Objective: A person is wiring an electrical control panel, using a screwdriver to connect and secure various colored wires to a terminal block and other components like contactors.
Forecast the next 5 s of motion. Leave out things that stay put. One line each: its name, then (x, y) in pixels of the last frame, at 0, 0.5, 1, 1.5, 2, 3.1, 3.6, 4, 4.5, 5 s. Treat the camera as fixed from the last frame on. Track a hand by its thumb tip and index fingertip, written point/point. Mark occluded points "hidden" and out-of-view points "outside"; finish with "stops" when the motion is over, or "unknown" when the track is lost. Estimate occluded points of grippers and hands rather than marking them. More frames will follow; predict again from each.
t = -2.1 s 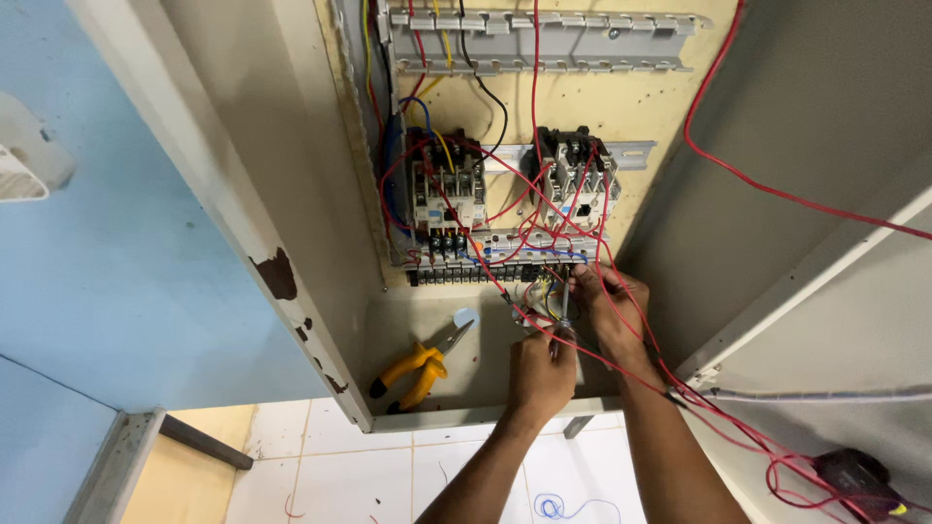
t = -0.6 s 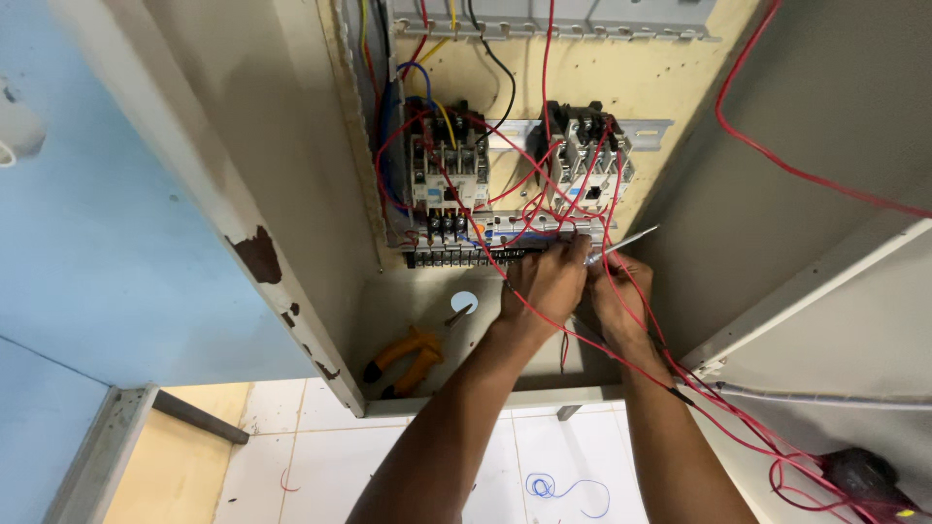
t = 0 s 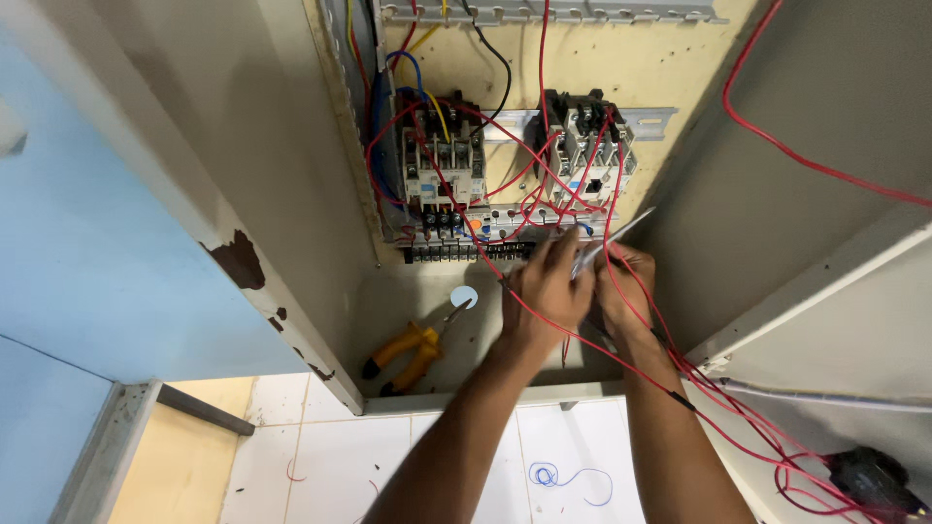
clear-handled tester screwdriver: (600, 246) (561, 300) (560, 301) (562, 302) (566, 300) (572, 296) (571, 288) (574, 320) (577, 322) (576, 293)
left hand: (581, 268)/(576, 229) (558, 323)/(552, 292) (556, 317)/(552, 302) (555, 319)/(556, 310) (577, 312)/(568, 309) (577, 306)/(577, 302) (566, 285)/(583, 311) (580, 296)/(574, 291) (592, 311)/(573, 274) (587, 309)/(582, 276)

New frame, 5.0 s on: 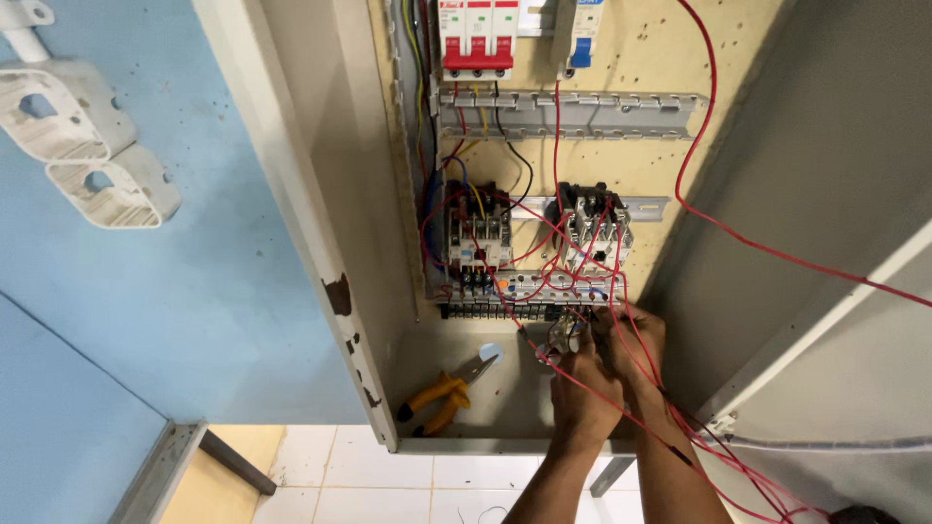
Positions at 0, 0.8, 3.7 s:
clear-handled tester screwdriver: (591, 346) (588, 367) hidden
left hand: (602, 360)/(597, 331) (591, 340)/(591, 330) outside
right hand: (602, 313)/(601, 323) (606, 315)/(601, 309) outside

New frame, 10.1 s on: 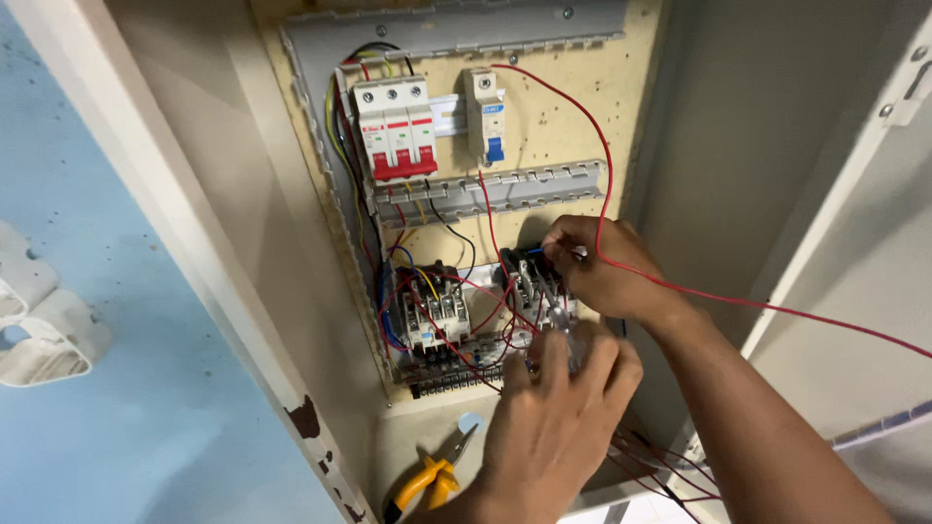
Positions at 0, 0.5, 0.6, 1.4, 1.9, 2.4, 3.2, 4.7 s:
clear-handled tester screwdriver: (558, 319) (552, 327) (551, 329) (558, 340) (556, 336) (555, 336) (575, 318) (558, 318)
long blue wire: (623, 329) (629, 345) (630, 339) (640, 338) (650, 340) (645, 327) stops
left hand: (595, 371)/(605, 341) (615, 353)/(570, 328) (614, 364)/(578, 326) (596, 378)/(585, 380) (578, 346)/(579, 337) (576, 363)/(591, 345) (590, 345)/(607, 334) (601, 353)/(610, 352)
right hand: (554, 246)/(552, 258) (562, 251)/(558, 259) (560, 252)/(559, 259) (549, 251)/(547, 260) (556, 250)/(568, 248) (550, 246)/(559, 257) (544, 255)/(537, 267) (541, 258)/(533, 266)

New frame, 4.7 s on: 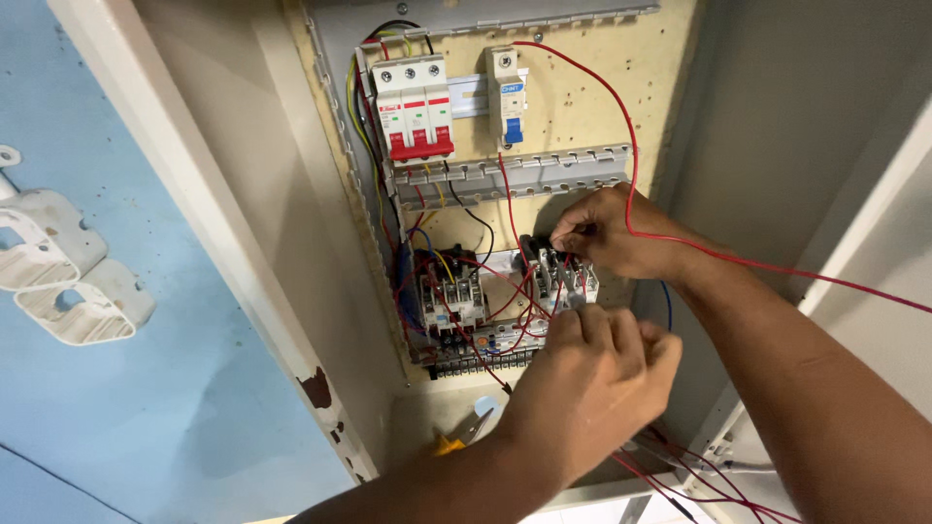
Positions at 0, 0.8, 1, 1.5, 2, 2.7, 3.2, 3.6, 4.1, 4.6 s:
clear-handled tester screwdriver: (577, 300) (578, 308) (578, 305) (572, 307) (562, 315) (571, 302) (565, 292) (564, 299) (564, 306) (560, 295)
long blue wire: (670, 309) (664, 318) (666, 310) (666, 331) (666, 334) (667, 335) (665, 333) (666, 330) (666, 327) (657, 348)
left hand: (619, 337)/(628, 337) (644, 367)/(618, 311) (606, 343)/(616, 343) (596, 351)/(600, 359) (583, 343)/(583, 343) (605, 352)/(603, 350) (570, 337)/(573, 331) (586, 329)/(586, 319) (583, 329)/(576, 313) (573, 308)/(558, 279)

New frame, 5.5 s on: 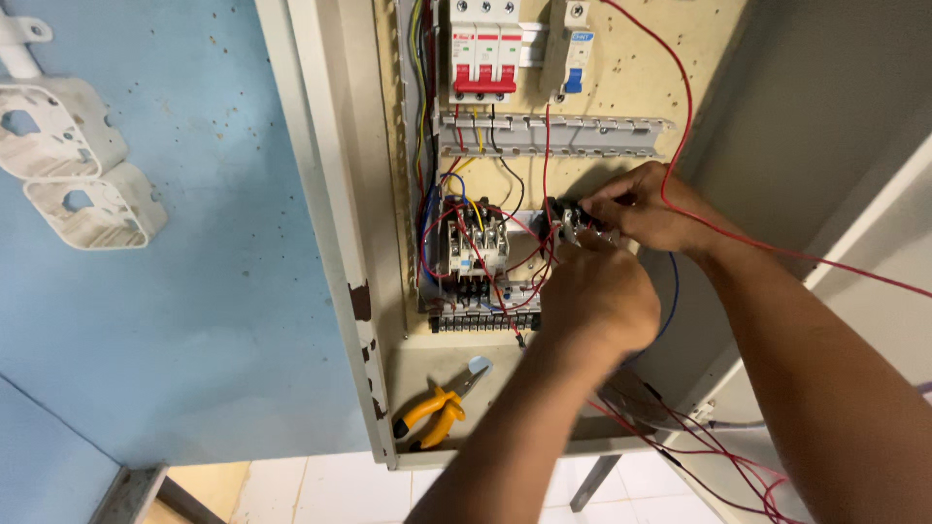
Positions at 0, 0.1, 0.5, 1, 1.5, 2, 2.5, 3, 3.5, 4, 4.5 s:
clear-handled tester screwdriver: (582, 236) (582, 245) (580, 282) (581, 281) (572, 220) (595, 292) (579, 232) (581, 230) (542, 311) (488, 405) (524, 440)
long blue wire: (673, 309) (674, 315) (667, 316) (670, 311) (670, 303) (669, 305) (672, 303) (672, 308) (681, 318) (687, 286) (642, 345)
left hand: (638, 278)/(591, 253) (634, 261)/(605, 259) (579, 253)/(576, 237) (584, 262)/(578, 255) (596, 279)/(588, 247) (603, 265)/(581, 232) (582, 263)/(579, 232) (595, 283)/(598, 281) (544, 334)/(546, 273) (519, 404)/(518, 414) (558, 447)/(562, 451)
right hand: (594, 209)/(585, 217) (593, 207)/(584, 215) (595, 207)/(587, 213) (583, 203)/(592, 220) (583, 202)/(604, 231) (582, 205)/(602, 233) (583, 205)/(594, 230) (590, 205)/(589, 216) (608, 217)/(618, 235) (677, 316)/(695, 312) (664, 466)/(661, 389)

